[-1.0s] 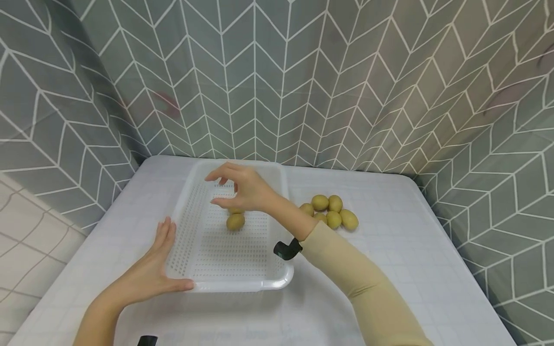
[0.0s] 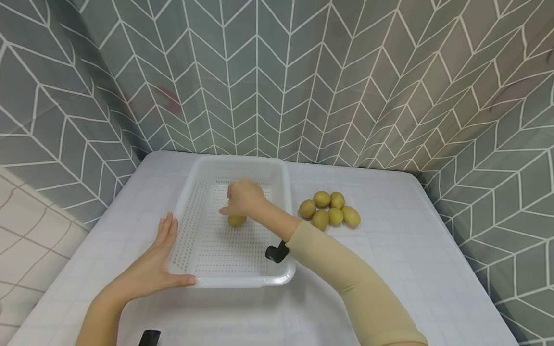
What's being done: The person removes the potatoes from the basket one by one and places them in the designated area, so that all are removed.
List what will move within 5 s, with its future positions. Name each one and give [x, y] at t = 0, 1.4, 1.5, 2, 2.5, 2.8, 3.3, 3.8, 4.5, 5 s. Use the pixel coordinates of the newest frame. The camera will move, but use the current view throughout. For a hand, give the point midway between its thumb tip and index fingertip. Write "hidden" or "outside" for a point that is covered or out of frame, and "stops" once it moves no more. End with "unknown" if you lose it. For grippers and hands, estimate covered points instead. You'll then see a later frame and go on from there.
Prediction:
oval yellow-brown potato: [237, 220] [230, 226] [230, 225] [221, 213] [214, 191] [221, 180] [235, 174] [249, 170] [274, 169] [287, 170]
right hand: [222, 208] [230, 229] [230, 230] [220, 219] [208, 194] [212, 183] [227, 174] [241, 171] [266, 170] [279, 171]

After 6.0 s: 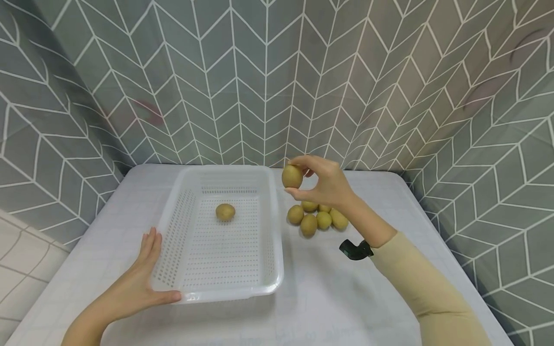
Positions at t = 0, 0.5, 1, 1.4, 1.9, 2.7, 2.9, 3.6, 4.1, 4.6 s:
oval yellow-brown potato: [292, 177] [305, 177] [319, 178] [329, 180] [342, 183] [330, 206] [327, 211] [321, 227] [323, 234] [322, 235]
right hand: [288, 177] [302, 178] [316, 178] [327, 180] [340, 183] [327, 208] [326, 214] [318, 228] [319, 237] [321, 231]

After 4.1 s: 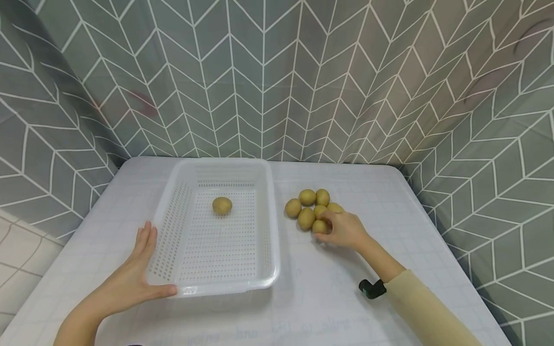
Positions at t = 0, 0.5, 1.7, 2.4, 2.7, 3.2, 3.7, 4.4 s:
right hand: [317, 232] [318, 226] [302, 196] [270, 191] [256, 190] [228, 189] [203, 190] [191, 195]

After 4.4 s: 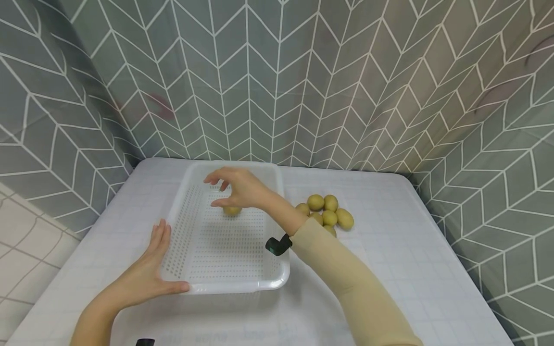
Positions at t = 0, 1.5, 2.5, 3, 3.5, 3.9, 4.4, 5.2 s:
round yellow-brown potato: [232, 209] [229, 207] [218, 201] [207, 188] [220, 180] [236, 173] [256, 170] [289, 170]
right hand: [205, 194] [225, 210] [213, 203] [202, 191] [214, 181] [233, 175] [252, 172] [286, 172]

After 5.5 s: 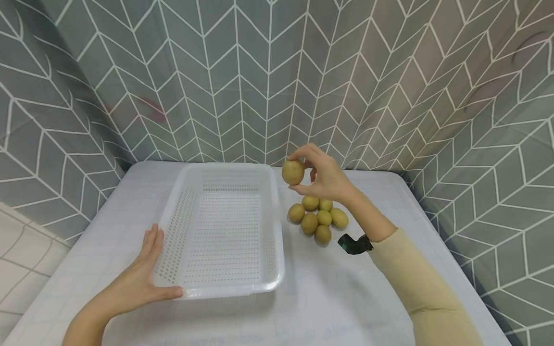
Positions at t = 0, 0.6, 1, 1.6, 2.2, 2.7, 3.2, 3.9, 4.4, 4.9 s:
round yellow-brown potato: [293, 172] [315, 173] [324, 174] [339, 177] [348, 183] [351, 195] [349, 212] [342, 230] stops
right hand: [290, 174] [311, 176] [321, 176] [336, 180] [345, 187] [349, 199] [346, 215] [338, 233] [339, 235] [338, 237]

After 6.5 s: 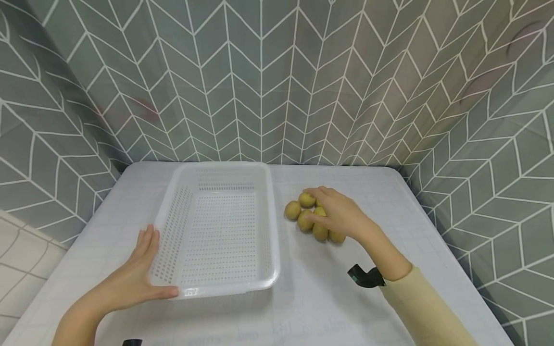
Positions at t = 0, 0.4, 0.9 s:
right hand: [303, 205] [276, 192] unknown

